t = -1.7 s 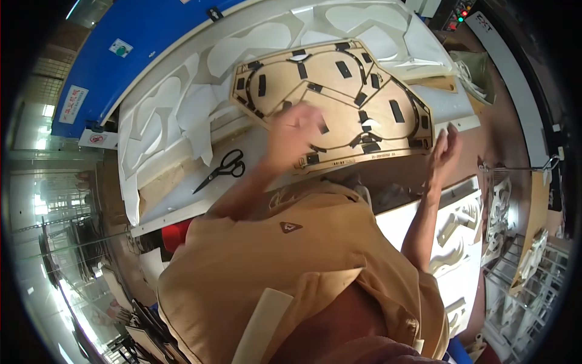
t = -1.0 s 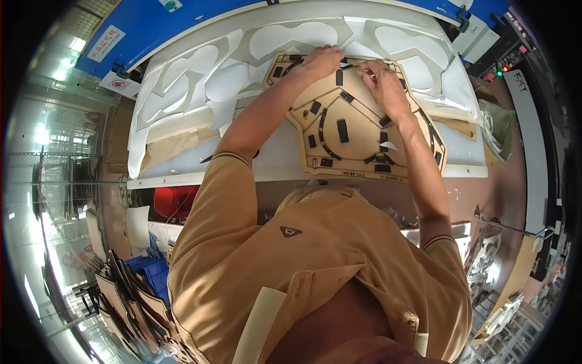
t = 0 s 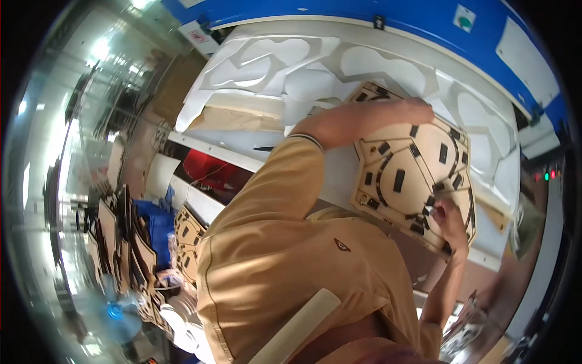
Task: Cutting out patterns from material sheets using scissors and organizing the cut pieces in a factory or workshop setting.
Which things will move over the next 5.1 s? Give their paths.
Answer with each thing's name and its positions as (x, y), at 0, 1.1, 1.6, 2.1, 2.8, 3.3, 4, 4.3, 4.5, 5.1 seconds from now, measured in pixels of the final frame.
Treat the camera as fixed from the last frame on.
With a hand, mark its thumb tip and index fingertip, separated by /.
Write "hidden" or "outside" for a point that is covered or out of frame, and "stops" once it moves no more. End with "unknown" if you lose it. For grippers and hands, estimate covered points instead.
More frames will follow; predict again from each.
wooden cutting die board: (414, 164) (414, 164) (414, 164) (414, 164) (417, 178) (276, 183) (212, 287) (201, 287) (197, 284) (199, 277)
small white scrap bits: (431, 208) (489, 194) (540, 186) hidden hidden hidden hidden hidden hidden hidden
left hand: (418, 119)/(418, 118) (484, 203)/(492, 198) (425, 137)/(424, 129) (362, 142)/(362, 145) (353, 176)/(351, 169) (216, 247)/(236, 231) (222, 324)/(229, 314) (207, 321)/(212, 313) (203, 317)/(206, 309) (202, 308)/(204, 300)
right hand: (436, 214)/(438, 211) (485, 191)/(483, 186) (531, 220)/(523, 222) (509, 217)/(502, 216) (491, 229)/(479, 225) (433, 182)/(423, 168) (201, 225)/(210, 233) (202, 234)/(209, 241) (200, 233)/(207, 240) (206, 234)/(213, 239)

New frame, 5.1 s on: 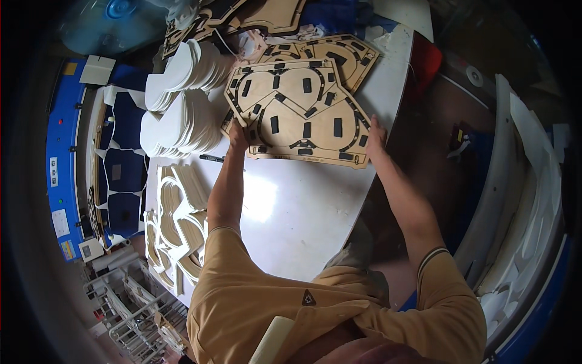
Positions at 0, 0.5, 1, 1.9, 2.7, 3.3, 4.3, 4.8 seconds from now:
wooden cutting die board: (296, 110) (320, 103) (464, 178) stops
black scissors: (465, 320) (465, 320) (465, 320) (462, 329) (493, 357) (508, 334) (517, 322) (512, 323)
white sheet offcuts: (504, 295) (504, 295) (504, 295) (500, 306) (503, 283) (504, 291) (507, 297) (509, 301)
left hand: (232, 113)/(248, 111) (249, 110)/(249, 107) (455, 170)/(451, 167) (499, 330)/(512, 324) (522, 301)/(529, 291) (524, 300)/(527, 292) (522, 297)/(525, 290) (526, 295)/(529, 289)
right hand: (376, 117)/(365, 126) (380, 107)/(377, 115) (503, 229)/(505, 227) (446, 351)/(446, 351) outside/(482, 363) (513, 340)/(500, 343) (523, 323)/(512, 330) (514, 326)/(505, 332)

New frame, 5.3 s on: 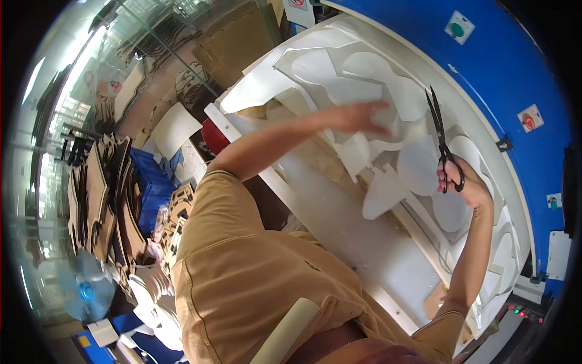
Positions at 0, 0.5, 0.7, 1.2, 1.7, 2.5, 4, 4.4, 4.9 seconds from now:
black scissors: (443, 144) (282, 60) (275, 59) (277, 51) (292, 64) (314, 126) (453, 312) (471, 294) (462, 321)
white sheet offcuts: (387, 177) (258, 81) (255, 78) (259, 81) (248, 81) (286, 94) (454, 255) stops
left hand: (380, 127)/(376, 102) (272, 54)/(262, 53) (272, 52)/(266, 52) (273, 58)/(270, 56) (268, 49)/(263, 52) (305, 93)/(307, 89) (459, 242)/(463, 232) (464, 245)/(467, 237) (458, 245)/(462, 244)
right hand: (442, 157)/(442, 171) (280, 56)/(290, 72) (272, 52)/(282, 69) (271, 48)/(281, 60) (289, 67)/(295, 84) (309, 127)/(296, 143) (453, 317)/(436, 322) (473, 295)/(457, 300) (461, 328)/(447, 335)

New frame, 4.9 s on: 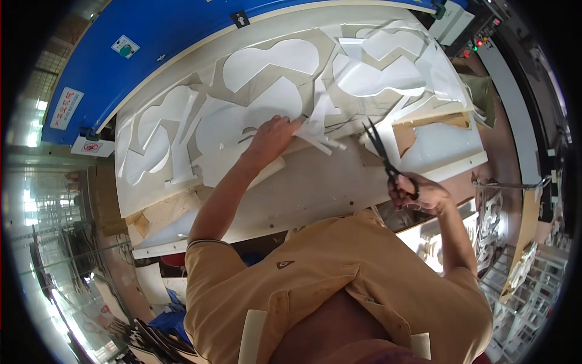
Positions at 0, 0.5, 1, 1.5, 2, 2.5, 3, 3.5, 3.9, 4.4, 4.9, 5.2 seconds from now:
black scissors: (387, 164) (424, 65) (401, 51) (456, 45) (445, 33) (440, 31) (450, 46) (437, 38) (443, 42) (441, 46) (457, 54) (466, 63)
white sheet offcuts: (291, 141) (334, 134) (342, 121) (350, 115) (349, 113) (347, 118) (343, 120) (343, 122) (342, 119) (338, 120) (328, 104) (340, 87)
left hand: (289, 134)/(291, 127) (320, 138)/(326, 131) (329, 130)/(334, 123) (339, 123)/(343, 116) (339, 124)/(345, 116) (333, 128)/(339, 118) (329, 131)/(337, 120) (329, 133)/(336, 123) (327, 130)/(335, 121) (329, 126)/(336, 114) (322, 112)/(323, 95) (326, 60)/(317, 45)
right hand: (393, 171)/(395, 191) (403, 62)/(414, 80) (384, 59)/(395, 67) (440, 33)/(431, 46) (436, 21)/(424, 28) (431, 23)/(424, 28) (435, 39)/(434, 54) (416, 34)/(423, 49) (422, 35)/(429, 52) (425, 47)/(431, 59) (438, 45)/(440, 61) (450, 55)/(441, 64)

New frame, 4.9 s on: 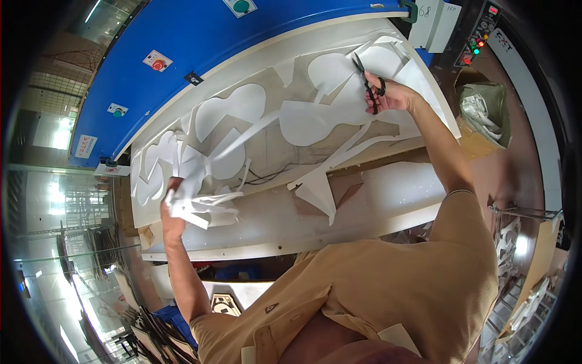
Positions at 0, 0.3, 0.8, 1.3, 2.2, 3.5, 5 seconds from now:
black scissors: (367, 83) (392, 89) (413, 149) (412, 114) (421, 149) (332, 225) (332, 225)
white sheet offcuts: (198, 193) (189, 189) (336, 154) (322, 167) (264, 204) (229, 211) (236, 212)
left hand: (193, 201)/(193, 188) (169, 177)/(169, 162) (348, 144)/(334, 130) (361, 164)/(359, 153) (218, 189)/(217, 184) (186, 193)/(190, 183) (204, 195)/(207, 190)
right hand: (362, 70)/(369, 91) (390, 77)/(378, 93) (416, 147)/(396, 159) (419, 103)/(400, 117) (425, 176)/(432, 174) (345, 104)/(351, 74) (309, 163)/(306, 143)

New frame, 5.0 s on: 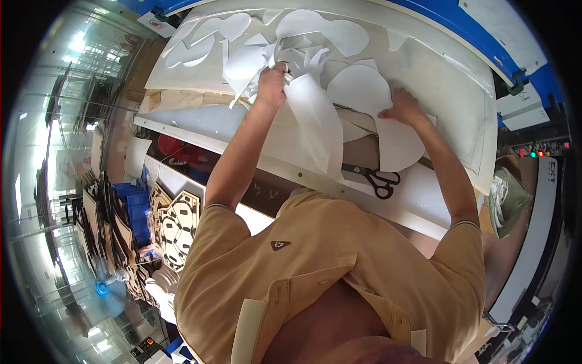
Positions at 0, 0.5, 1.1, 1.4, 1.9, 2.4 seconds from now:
white sheet offcuts: (300, 100) (362, 100) (482, 176) (511, 217) (546, 228) (541, 213)
left hand: (281, 63)/(287, 61) (345, 38)/(351, 40) (510, 144)/(506, 145) (543, 210)/(540, 207) unknown
right hand: (387, 109)/(394, 93) (387, 96)/(381, 87) (496, 176)/(490, 157) (521, 220)/(518, 203) (554, 229)/(554, 223) (544, 218)/(546, 210)

